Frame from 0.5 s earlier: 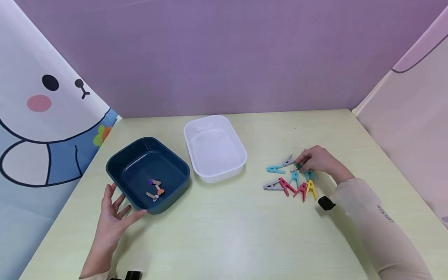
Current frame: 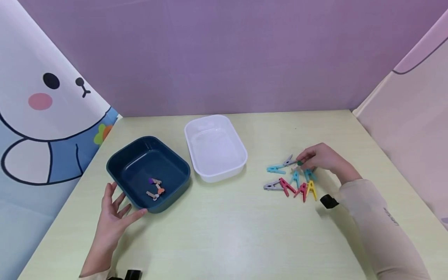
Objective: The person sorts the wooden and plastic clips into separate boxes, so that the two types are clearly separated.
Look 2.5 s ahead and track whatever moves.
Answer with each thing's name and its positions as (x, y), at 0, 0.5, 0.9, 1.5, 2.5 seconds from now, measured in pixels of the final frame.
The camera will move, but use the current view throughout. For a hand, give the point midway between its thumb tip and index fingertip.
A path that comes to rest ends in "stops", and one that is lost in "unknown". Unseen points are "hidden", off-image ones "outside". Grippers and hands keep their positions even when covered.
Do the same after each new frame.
small wooden clip with green decoration: (298, 166) (291, 156) (278, 150) (253, 146) (210, 150)
right hand: (297, 164) (290, 154) (279, 148) (254, 144) (210, 149)

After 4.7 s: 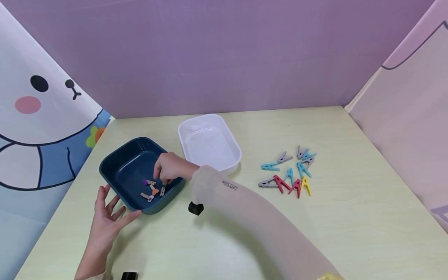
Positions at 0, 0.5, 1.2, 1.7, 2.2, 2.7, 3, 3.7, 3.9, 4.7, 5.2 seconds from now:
left hand: (117, 196) (112, 195) (90, 198) (147, 197) (192, 198) (195, 187) (196, 182) (196, 176) stops
right hand: (158, 180) (160, 173) (191, 153) (223, 148) (257, 147) (272, 166) (278, 174) (271, 182) (270, 183) (267, 184) (263, 180)

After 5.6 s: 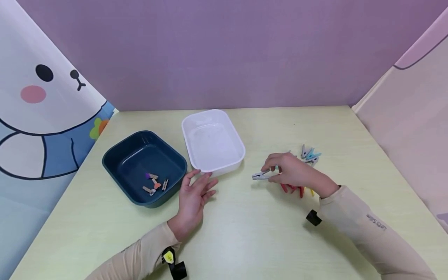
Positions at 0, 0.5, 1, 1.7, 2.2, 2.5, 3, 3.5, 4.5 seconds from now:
gray plastic clip: (262, 176) (261, 176) (260, 176) (260, 176) (253, 166) (245, 158) (234, 146) (224, 138) (200, 125)
left hand: (201, 174) (201, 172) (198, 172) (196, 167) stops
right hand: (264, 178) (263, 178) (263, 178) (261, 178) (256, 168) (248, 161) (237, 148) (227, 140) (201, 127)

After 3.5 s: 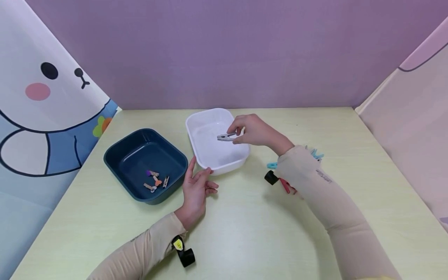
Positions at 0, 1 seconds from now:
gray plastic clip: (226, 137) (202, 124)
right hand: (230, 139) (203, 126)

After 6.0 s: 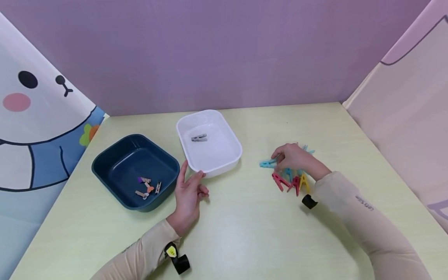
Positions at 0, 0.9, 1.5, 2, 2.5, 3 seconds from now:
light blue plastic clip: (268, 163) (269, 165) (267, 159) (262, 151) (250, 141) (234, 130)
right hand: (272, 165) (273, 168) (272, 162) (267, 154) (255, 142) (240, 132)

